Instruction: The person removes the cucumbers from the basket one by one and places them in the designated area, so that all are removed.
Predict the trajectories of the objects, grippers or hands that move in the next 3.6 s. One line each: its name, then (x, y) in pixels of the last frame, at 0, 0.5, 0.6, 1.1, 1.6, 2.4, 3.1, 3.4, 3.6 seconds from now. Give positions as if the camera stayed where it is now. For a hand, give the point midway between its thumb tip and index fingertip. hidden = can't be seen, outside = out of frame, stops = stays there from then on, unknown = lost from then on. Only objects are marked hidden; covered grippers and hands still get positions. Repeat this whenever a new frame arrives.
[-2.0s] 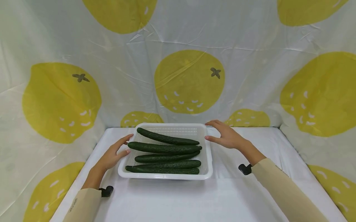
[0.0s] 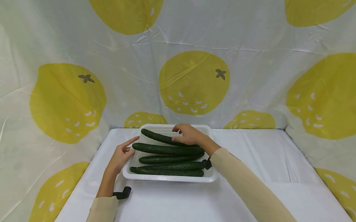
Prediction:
dark green cucumber: (171, 140) (171, 140) (171, 140) (170, 141) (170, 142) (170, 140) (171, 135) (172, 131) (179, 131)
right hand: (168, 135) (168, 138) (167, 139) (167, 143) (168, 144) (167, 141) (168, 136) (170, 133) (177, 132)

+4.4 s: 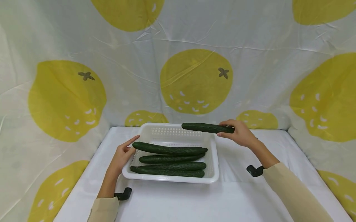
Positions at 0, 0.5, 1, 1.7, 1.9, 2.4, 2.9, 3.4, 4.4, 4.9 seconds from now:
dark green cucumber: (217, 129) (239, 132) (252, 138) (254, 143) stops
right hand: (215, 131) (236, 134) (248, 139) (247, 143) (245, 142) (244, 141) (242, 136) (228, 134) (188, 140) (178, 145)

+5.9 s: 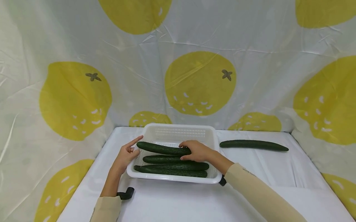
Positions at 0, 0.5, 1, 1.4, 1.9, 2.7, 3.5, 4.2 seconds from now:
long dark green cucumber: (173, 151) (173, 151) (172, 149) (174, 147) (182, 144) (205, 141) (231, 142) (260, 145)
right hand: (176, 153) (177, 153) (177, 150) (177, 148) (183, 145) (207, 142) (233, 143) (261, 148)

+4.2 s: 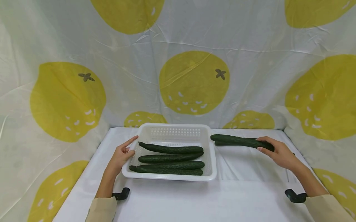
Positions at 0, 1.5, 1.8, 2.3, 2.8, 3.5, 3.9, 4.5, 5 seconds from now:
long dark green cucumber: (253, 142) (255, 149) stops
right hand: (255, 145) (255, 150) (255, 150) (246, 144) (224, 137) (193, 137) (181, 132) (168, 136) (165, 146)

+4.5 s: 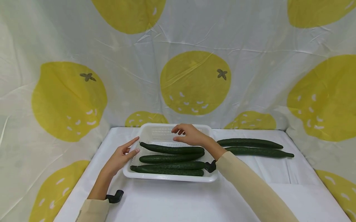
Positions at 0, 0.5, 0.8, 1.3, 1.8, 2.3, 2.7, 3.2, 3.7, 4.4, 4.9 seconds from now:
curved dark green cucumber: (172, 150) (172, 150) (172, 150) (172, 151) (172, 149) (173, 140) (172, 134) (177, 130) (197, 132) (224, 139) (242, 144)
right hand: (169, 137) (166, 146) (168, 150) (169, 153) (168, 150) (170, 141) (171, 135) (178, 130) (199, 132) (225, 140) (241, 145)

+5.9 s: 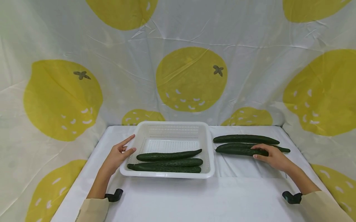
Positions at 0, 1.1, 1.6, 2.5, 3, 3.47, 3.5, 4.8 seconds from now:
right hand: (249, 153) (248, 150) (232, 140) (195, 131) (173, 132) (159, 137) (159, 137) (163, 156)

